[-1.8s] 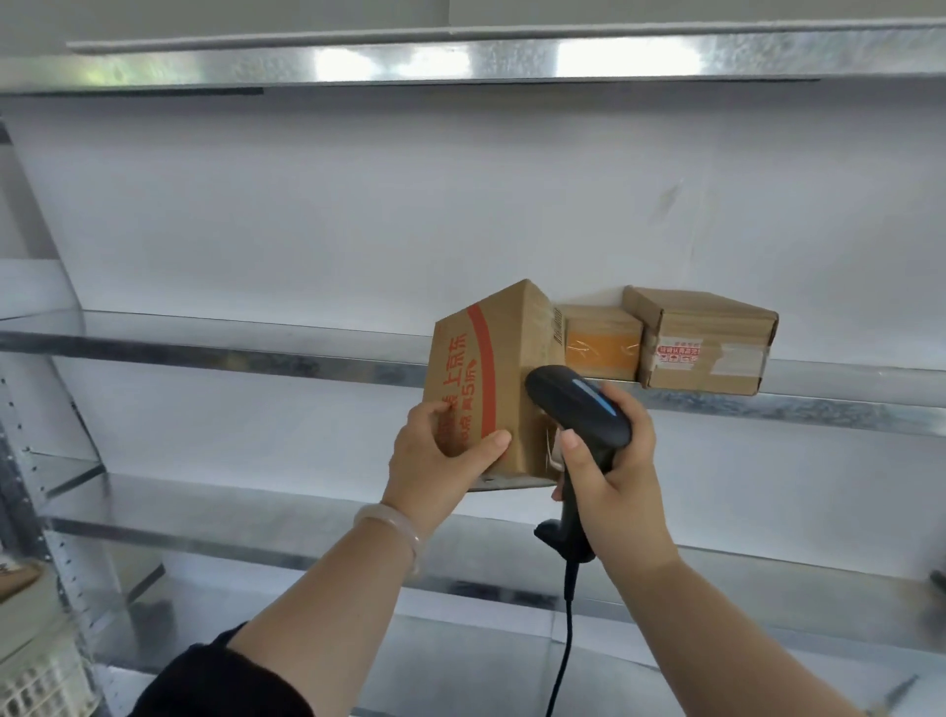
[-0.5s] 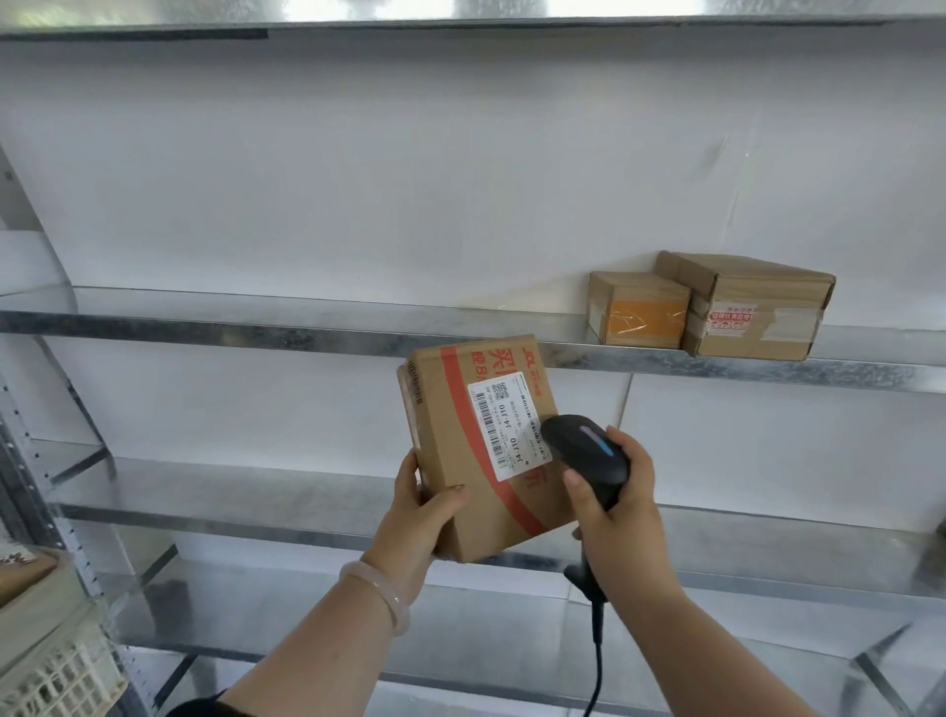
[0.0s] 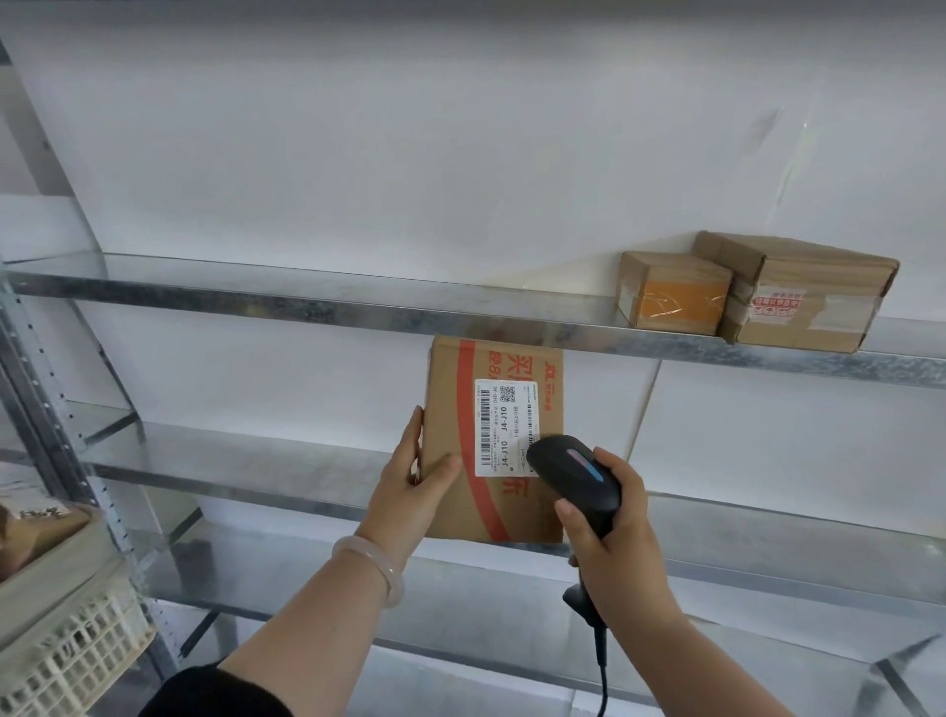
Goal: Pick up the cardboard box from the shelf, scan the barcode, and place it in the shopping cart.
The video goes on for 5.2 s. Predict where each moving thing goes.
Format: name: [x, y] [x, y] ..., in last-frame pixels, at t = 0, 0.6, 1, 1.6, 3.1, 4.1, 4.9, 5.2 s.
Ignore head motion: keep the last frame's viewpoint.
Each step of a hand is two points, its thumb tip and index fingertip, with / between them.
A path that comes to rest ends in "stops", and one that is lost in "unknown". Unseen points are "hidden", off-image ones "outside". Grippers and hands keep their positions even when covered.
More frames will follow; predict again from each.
black handheld barcode scanner: [581, 488] [476, 546] [429, 599] [227, 628] outside outside outside outside
cardboard box with red stripe and lettering: [492, 441] [393, 529] [328, 576] [174, 642] outside outside outside outside
left hand: [458, 447]/[424, 405] [361, 519]/[349, 464] [293, 572]/[275, 512] [83, 663]/[53, 608] outside outside outside outside
right hand: [558, 503]/[590, 458] [467, 584]/[469, 516] [423, 645]/[421, 560] [221, 679]/[209, 596] outside outside outside outside

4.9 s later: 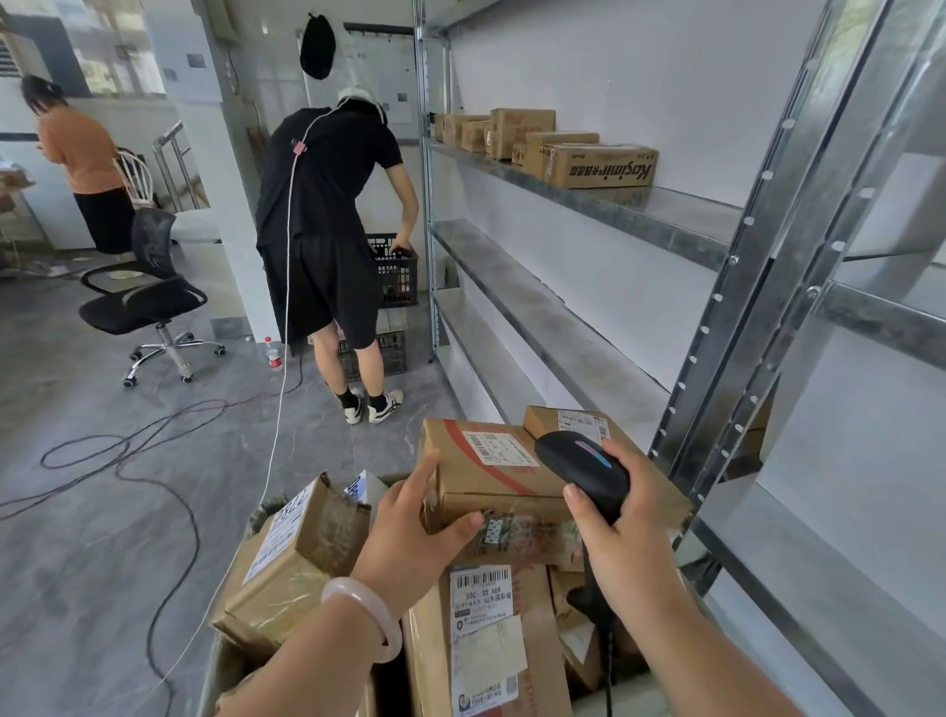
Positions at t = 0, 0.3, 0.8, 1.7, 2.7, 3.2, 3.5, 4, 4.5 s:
black handheld barcode scanner: [588, 479] [591, 480] [627, 502] hidden hidden hidden hidden hidden hidden
left hand: [476, 511]/[434, 445] [478, 512]/[433, 442] [512, 514]/[462, 426] unknown
right hand: [562, 488]/[596, 442] [567, 491]/[600, 440] [598, 512]/[639, 453] unknown

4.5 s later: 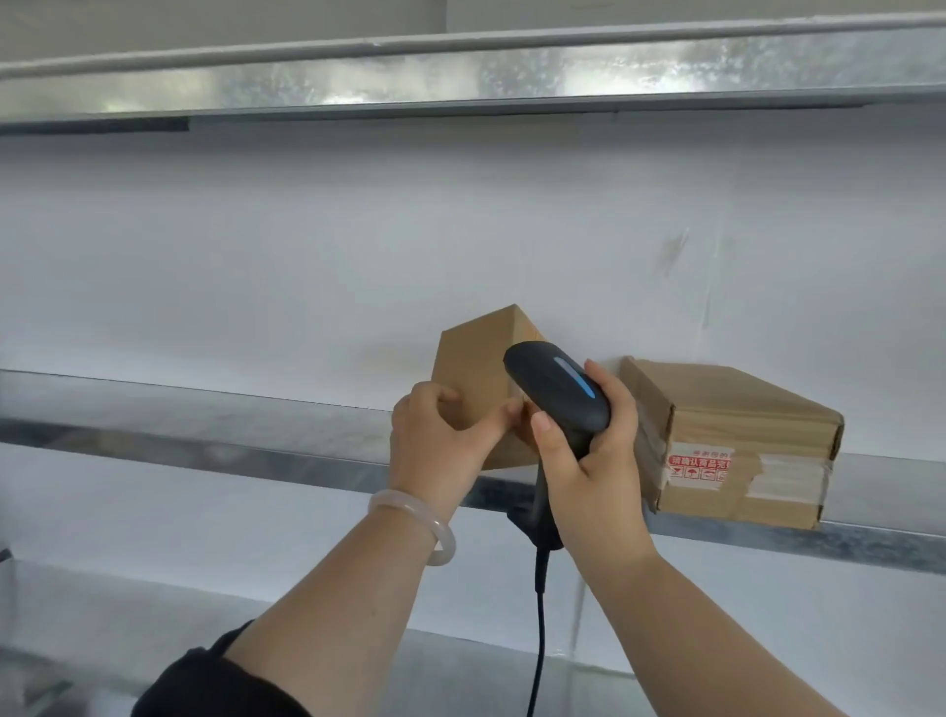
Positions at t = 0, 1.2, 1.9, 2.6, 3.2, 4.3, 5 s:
black handheld barcode scanner: [560, 401] [288, 552] outside hidden outside outside outside
small cardboard box with orange tape: [488, 381] [221, 529] outside outside outside outside outside
left hand: [516, 395]/[459, 383] [126, 606]/[64, 556] outside unknown
right hand: [540, 418]/[583, 369] [259, 577]/[311, 493] outside unknown

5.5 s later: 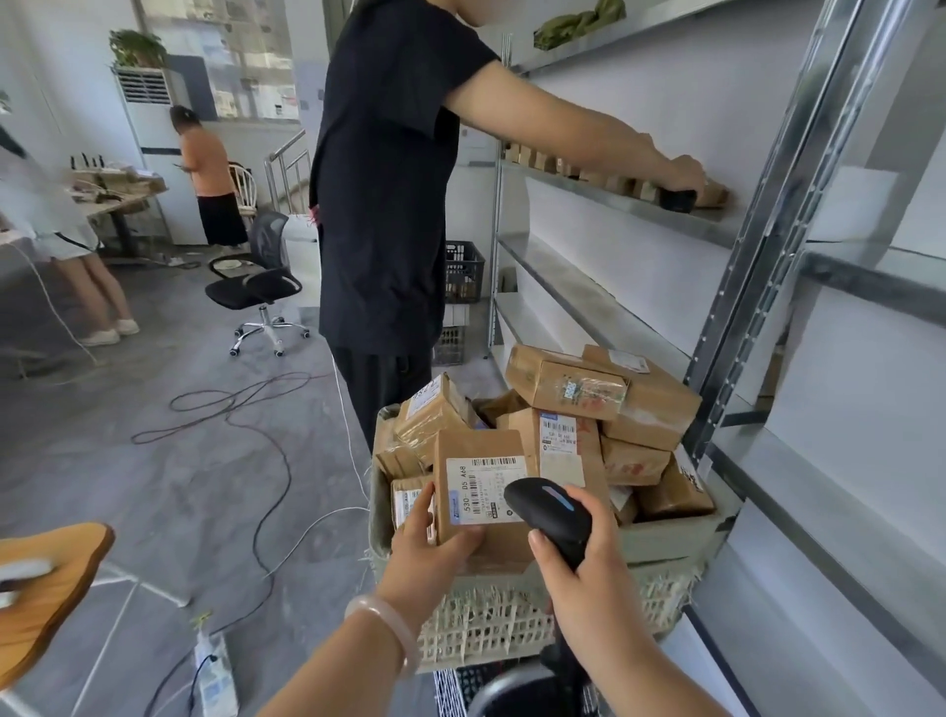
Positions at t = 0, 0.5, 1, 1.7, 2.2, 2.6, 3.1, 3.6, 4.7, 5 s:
black handheld barcode scanner: [553, 522] [537, 419] [524, 404] [531, 402] [540, 399] [618, 419] outside hidden hidden hidden
small cardboard box with orange tape: [485, 495] [473, 410] [477, 403] [477, 397] stops
left hand: [488, 526]/[441, 476] [483, 406]/[449, 391] [488, 404]/[453, 372] [487, 393]/[465, 364] [488, 387]/[466, 353] [578, 391]/[564, 336] outside unknown
right hand: [531, 532]/[560, 488] [522, 425]/[543, 389] [516, 404]/[538, 377] [516, 409]/[540, 379] [519, 401]/[552, 375] [594, 427]/[633, 393] outside unknown

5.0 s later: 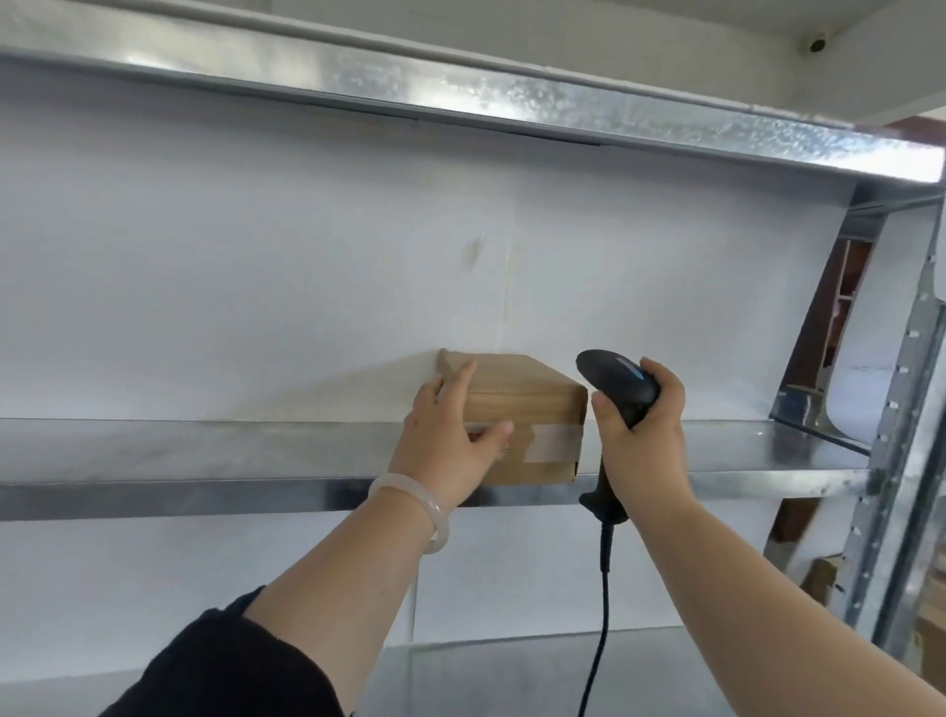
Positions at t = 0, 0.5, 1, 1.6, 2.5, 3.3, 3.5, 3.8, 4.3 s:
black handheld barcode scanner: [621, 395] [618, 401] [475, 433] [5, 615] outside outside outside hidden hidden
cardboard box with red-and-white tape: [517, 417] [559, 414] [365, 421] outside hidden hidden hidden hidden hidden
left hand: [508, 418]/[470, 355] [494, 435]/[475, 379] [350, 444]/[283, 427] outside outside outside unknown
right hand: [611, 392]/[644, 362] [604, 394]/[638, 368] [448, 457]/[499, 396] outside/[24, 558] outside outside outside unknown

